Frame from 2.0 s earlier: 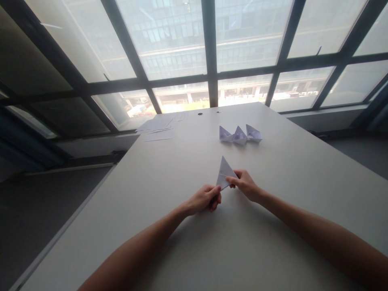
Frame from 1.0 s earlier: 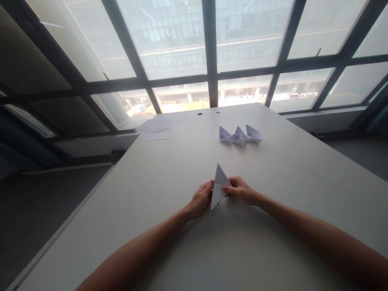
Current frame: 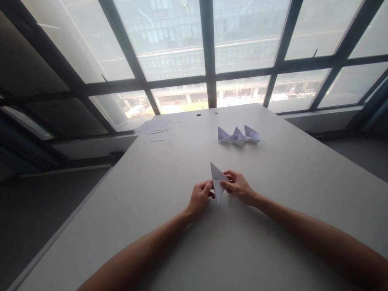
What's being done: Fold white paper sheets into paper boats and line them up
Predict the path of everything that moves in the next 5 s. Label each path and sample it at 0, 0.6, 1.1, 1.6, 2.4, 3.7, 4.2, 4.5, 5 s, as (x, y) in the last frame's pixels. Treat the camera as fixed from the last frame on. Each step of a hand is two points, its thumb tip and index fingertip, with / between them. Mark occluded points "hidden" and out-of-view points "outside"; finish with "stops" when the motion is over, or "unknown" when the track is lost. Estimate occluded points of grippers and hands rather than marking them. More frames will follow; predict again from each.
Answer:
white folded paper boat: (218, 181) (217, 183) (221, 185) (217, 186) (223, 176) (222, 185) (224, 179) (225, 176) (225, 181)
left hand: (214, 180)/(221, 186) (218, 185)/(220, 188) (225, 190)/(223, 180) (219, 184)/(221, 177) (218, 176)/(221, 165) (221, 176)/(224, 179) (228, 183)/(226, 183) (228, 183)/(224, 172) (223, 183)/(225, 180)
right hand: (221, 181)/(220, 178) (219, 183)/(222, 166) (217, 185)/(216, 173) (218, 188)/(214, 173) (230, 175)/(221, 165) (224, 180)/(230, 189) (229, 170)/(230, 181) (229, 171)/(227, 176) (228, 183)/(224, 182)

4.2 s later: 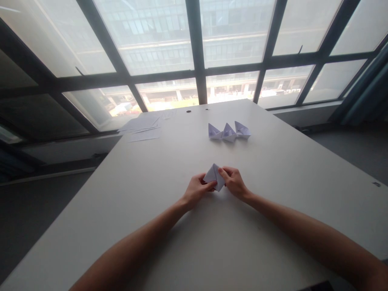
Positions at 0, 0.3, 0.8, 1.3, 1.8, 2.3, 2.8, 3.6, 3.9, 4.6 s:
white folded paper boat: (215, 177) (215, 175) (215, 180) (219, 173) (213, 174) (213, 183) (214, 183) (214, 165) (214, 164) (211, 188)
left hand: (219, 181)/(216, 181) (218, 181)/(214, 170) (213, 182)/(215, 179) (213, 177)/(216, 178) (215, 178)/(217, 177) (210, 175)/(212, 170) (209, 172)/(211, 174) (194, 164)/(192, 166) (193, 164)/(192, 166) (215, 184)/(211, 190)
right hand: (219, 168)/(221, 179) (219, 169)/(217, 174) (218, 182)/(214, 180) (224, 166)/(221, 171) (215, 175)/(216, 181) (216, 179)/(223, 186) (218, 171)/(226, 183) (236, 157)/(230, 158) (237, 158)/(229, 158) (227, 170)/(219, 174)

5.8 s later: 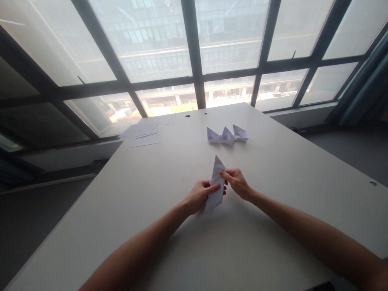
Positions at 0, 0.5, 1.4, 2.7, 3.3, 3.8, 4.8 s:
white folded paper boat: (216, 185) (214, 185) (215, 187) (204, 181) (203, 182) (207, 186) (205, 183)
left hand: (220, 185)/(225, 186) (217, 183)/(222, 184) (222, 189)/(225, 184) (208, 177)/(209, 174) (212, 178)/(211, 177) (203, 169)/(203, 171) (195, 166)/(204, 170)
right hand: (220, 172)/(224, 183) (222, 175)/(222, 183) (221, 171)/(224, 182) (212, 184)/(223, 194) (212, 184)/(220, 194) (212, 185)/(223, 194) (211, 187)/(218, 198)

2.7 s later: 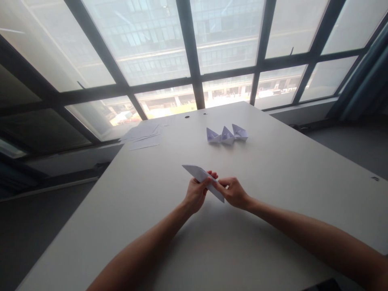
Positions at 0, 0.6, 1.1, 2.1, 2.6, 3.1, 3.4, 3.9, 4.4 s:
white folded paper boat: (205, 181) (204, 183) (209, 186) (206, 183) (212, 172) (216, 176) (214, 174) (219, 172) (267, 129)
left hand: (210, 177)/(210, 174) (213, 178)/(212, 177) (204, 170)/(204, 171) (196, 167)/(205, 170) (210, 175)/(215, 173) (212, 180)/(216, 181) (212, 178)/(214, 182) (213, 176)/(218, 177) (214, 174)/(216, 173)
right hand: (213, 184)/(225, 194) (213, 184)/(221, 194) (214, 185)/(225, 194) (213, 186)/(220, 198) (219, 172)/(217, 187) (225, 171)/(221, 178) (222, 172)/(221, 171) (222, 172)/(226, 177) (268, 132)/(270, 134)

